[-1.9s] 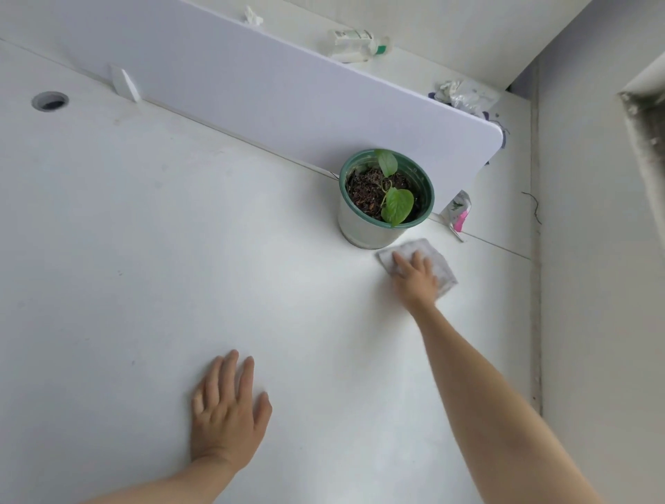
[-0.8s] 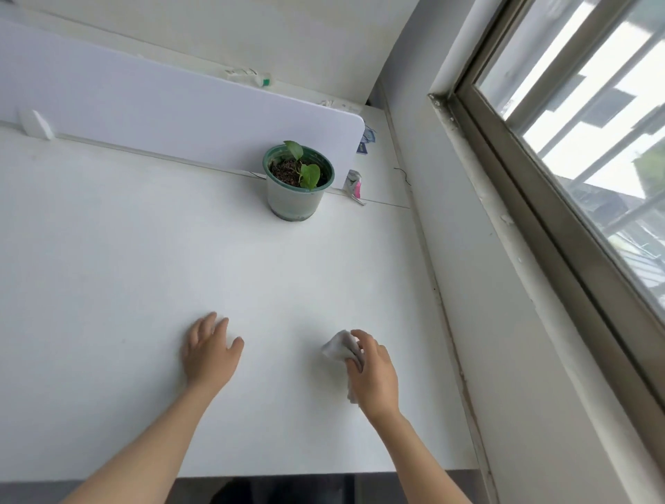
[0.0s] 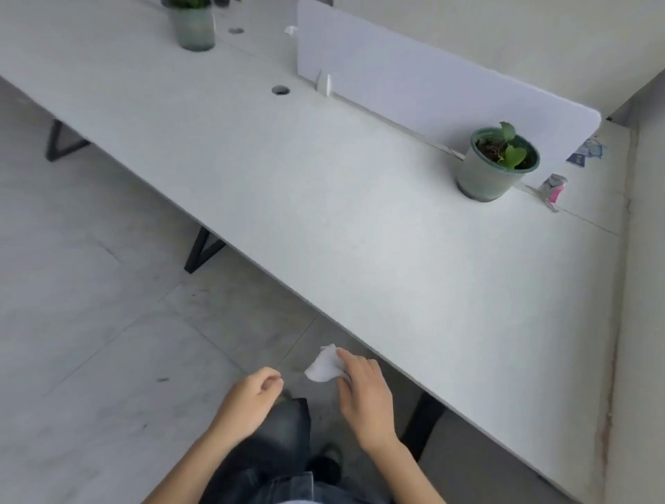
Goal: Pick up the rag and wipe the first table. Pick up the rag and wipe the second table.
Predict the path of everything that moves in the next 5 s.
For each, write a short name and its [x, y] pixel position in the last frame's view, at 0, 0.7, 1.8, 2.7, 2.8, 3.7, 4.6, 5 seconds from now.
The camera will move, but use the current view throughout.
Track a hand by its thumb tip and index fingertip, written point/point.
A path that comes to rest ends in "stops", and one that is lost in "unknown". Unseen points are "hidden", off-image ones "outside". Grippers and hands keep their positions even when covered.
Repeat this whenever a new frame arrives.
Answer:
gray cleaning rag: [327, 365] [127, 301] [15, 126] [127, 50] [153, 33] [219, 58] [167, 32] [148, 33]
left hand: [278, 380]/[285, 379] [13, 350]/[24, 354] outside [31, 46]/[37, 46] [51, 43]/[61, 47] [107, 58]/[110, 54] stops
right hand: [341, 378]/[335, 349] [135, 301]/[133, 281] [18, 122]/[18, 112] [128, 42]/[139, 40] [152, 26]/[163, 24] [210, 58]/[223, 58] [157, 33]/[167, 29] [134, 33]/[148, 35]

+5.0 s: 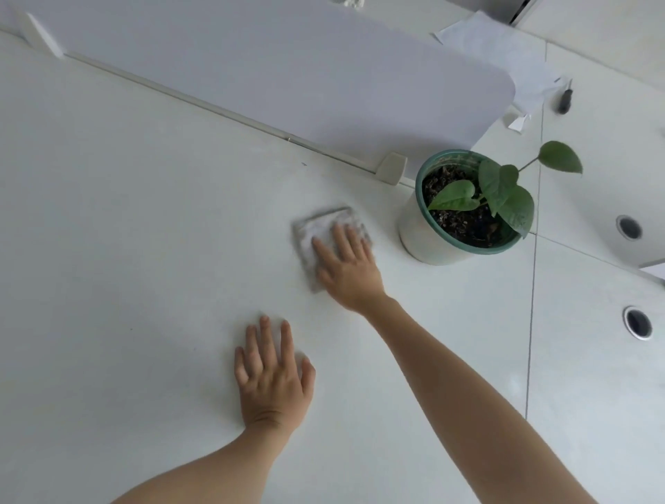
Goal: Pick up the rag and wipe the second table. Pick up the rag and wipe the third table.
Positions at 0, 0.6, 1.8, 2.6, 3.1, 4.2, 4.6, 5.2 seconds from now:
gray cleaning rag: [331, 243] [268, 412] [439, 414] outside outside outside outside outside
left hand: [299, 356]/[279, 323] [259, 375]/[256, 353] [321, 410]/[309, 363] [279, 483]/[290, 438] outside outside outside outside
right hand: [314, 264]/[315, 235] [254, 465]/[250, 414] [416, 431]/[425, 394] outside/[430, 501] outside outside outside outside

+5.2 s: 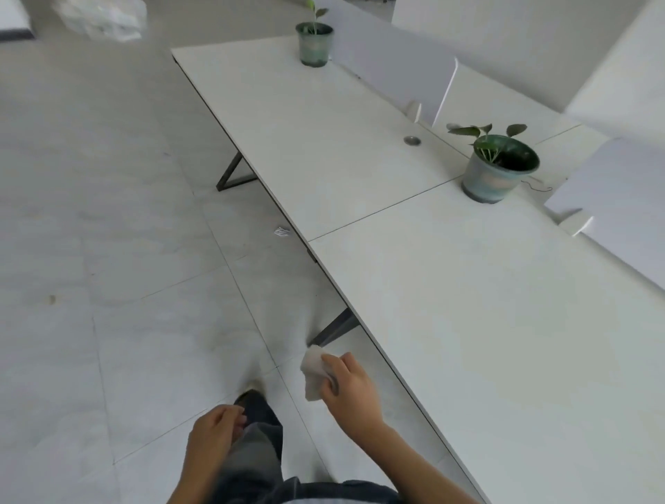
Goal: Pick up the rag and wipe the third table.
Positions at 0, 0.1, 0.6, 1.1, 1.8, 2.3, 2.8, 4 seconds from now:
gray cleaning rag: [317, 372] [310, 335] [319, 261] [496, 251] [372, 204] [478, 260] [442, 166] [532, 215]
left hand: [236, 409]/[249, 416] [230, 360]/[240, 366] [267, 232]/[268, 240] [317, 205]/[321, 210] [350, 178]/[347, 187] [354, 188]/[353, 193] [353, 186]/[359, 176] [360, 176]/[359, 175]
right hand: [326, 373]/[322, 355] [317, 334]/[316, 317] [324, 262]/[332, 255] [503, 251]/[505, 257] [344, 204]/[356, 210] [457, 243]/[477, 254] [422, 165]/[433, 164] [503, 206]/[509, 212]

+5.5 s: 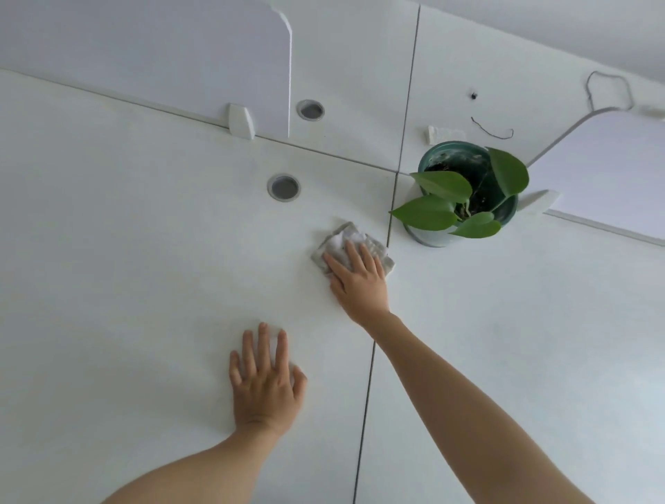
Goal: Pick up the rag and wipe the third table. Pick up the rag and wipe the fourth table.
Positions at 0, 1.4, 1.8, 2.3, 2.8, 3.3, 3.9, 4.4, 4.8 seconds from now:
gray cleaning rag: [352, 256] outside outside outside outside outside outside outside outside
left hand: [288, 365]/[274, 331] outside outside outside outside outside outside outside outside
right hand: [334, 279]/[328, 268] outside outside outside outside outside outside outside outside

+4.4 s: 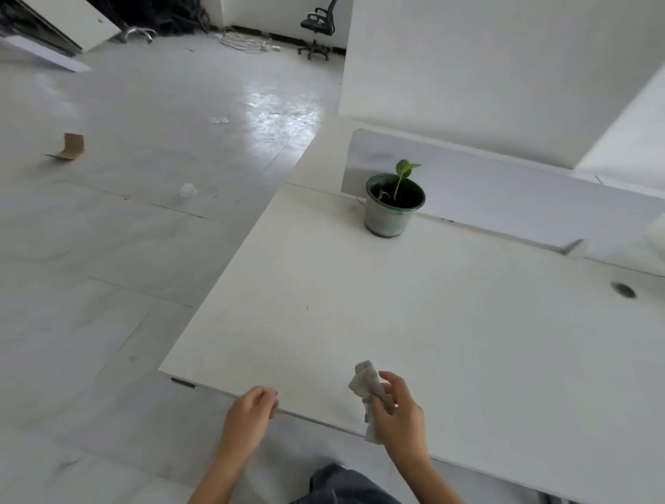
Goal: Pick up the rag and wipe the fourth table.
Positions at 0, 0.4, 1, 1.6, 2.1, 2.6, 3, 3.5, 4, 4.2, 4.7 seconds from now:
gray cleaning rag: [371, 395] [440, 320] [436, 248] [404, 259] [343, 225] [373, 279] [437, 264] [389, 272] [383, 284] [381, 283] [248, 322]
left hand: [271, 394]/[279, 406] [313, 310]/[319, 316] [314, 280]/[300, 287] [311, 284]/[296, 276] [309, 273]/[295, 265] [309, 282]/[295, 270] [309, 285]/[294, 270] [310, 285]/[296, 274] [266, 277]/[266, 273] [228, 313]/[235, 311] [217, 329]/[213, 337]
right hand: [370, 399]/[373, 378] [443, 312]/[443, 308] [427, 252]/[430, 242] [387, 264]/[383, 258] [327, 232]/[321, 223] [362, 292]/[352, 289] [418, 262]/[422, 252] [371, 276]/[364, 274] [379, 326]/[382, 311] [394, 290]/[391, 289] [278, 357]/[274, 345]

